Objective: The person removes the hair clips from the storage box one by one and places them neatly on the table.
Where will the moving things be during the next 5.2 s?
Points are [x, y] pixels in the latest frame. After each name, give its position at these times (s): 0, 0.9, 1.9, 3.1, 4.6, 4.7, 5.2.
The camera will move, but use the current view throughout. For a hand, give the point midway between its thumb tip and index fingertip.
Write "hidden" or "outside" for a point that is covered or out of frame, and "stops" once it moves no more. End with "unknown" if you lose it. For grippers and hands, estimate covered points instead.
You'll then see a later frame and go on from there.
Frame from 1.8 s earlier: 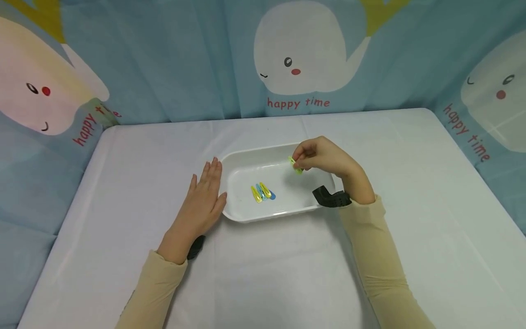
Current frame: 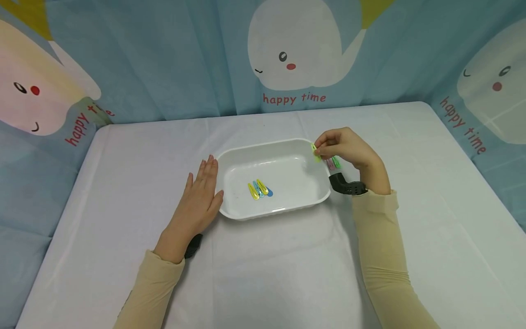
lime green hair clip: [316, 153] [320, 151] [333, 148] [341, 155] [343, 159] stops
right hand: [312, 151] [317, 150] [329, 146] [337, 152] [341, 157] stops

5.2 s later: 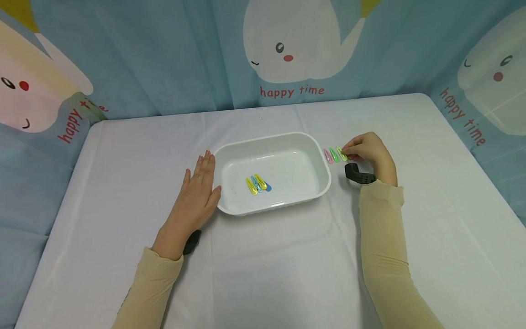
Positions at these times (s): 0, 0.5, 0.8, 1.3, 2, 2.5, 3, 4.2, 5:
right hand: [340, 151] [339, 151] [339, 151] [342, 148] [332, 134] [323, 131] [308, 135] [266, 154] [252, 169]

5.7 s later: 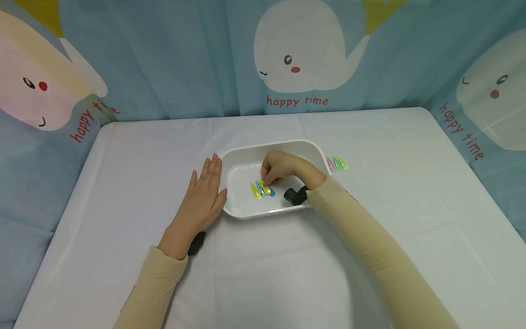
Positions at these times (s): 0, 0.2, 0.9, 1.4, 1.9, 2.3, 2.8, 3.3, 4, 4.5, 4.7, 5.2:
yellow hair clip: [265, 187] [265, 187] [267, 185] [267, 185] [268, 185] [268, 185] [268, 185] [269, 184] [269, 180] [267, 176] [266, 174] [268, 171]
right hand: [260, 184] [260, 185] [261, 184] [261, 184] [261, 183] [262, 183] [262, 185] [264, 183] [264, 180] [261, 175] [261, 173] [263, 170]

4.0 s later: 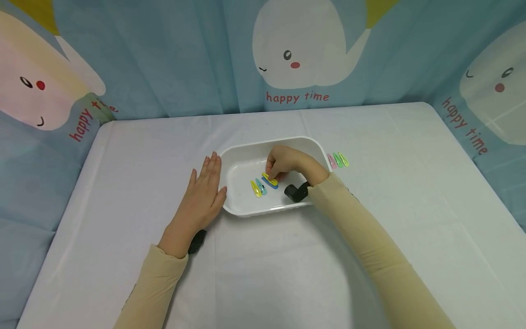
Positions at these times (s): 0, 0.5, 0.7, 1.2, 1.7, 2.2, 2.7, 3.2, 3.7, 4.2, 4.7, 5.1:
yellow hair clip: [270, 178] [267, 174] [266, 172] [268, 169] [276, 166] [287, 162] [300, 158] [304, 156] [312, 152] [317, 153] [322, 151] [327, 150]
right hand: [264, 178] [261, 173] [260, 171] [262, 168] [271, 164] [282, 160] [298, 157] [301, 155] [309, 151] [314, 150] [319, 149] [323, 147]

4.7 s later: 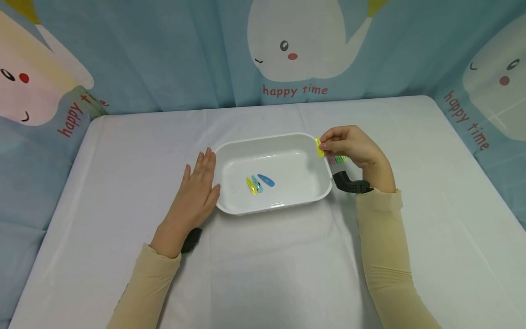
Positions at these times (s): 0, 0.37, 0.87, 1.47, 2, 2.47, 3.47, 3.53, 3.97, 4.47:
yellow hair clip: [320, 147] [325, 146] [331, 145] [342, 145] [348, 145] [349, 150] stops
right hand: [317, 145] [321, 143] [328, 142] [340, 141] [346, 143] [346, 148] stops

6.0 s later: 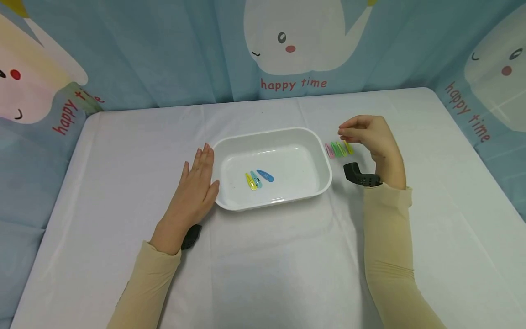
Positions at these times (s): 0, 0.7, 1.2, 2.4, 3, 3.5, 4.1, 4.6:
right hand: [337, 129] [304, 137] [285, 149] [259, 156] [260, 166] [261, 174] stops

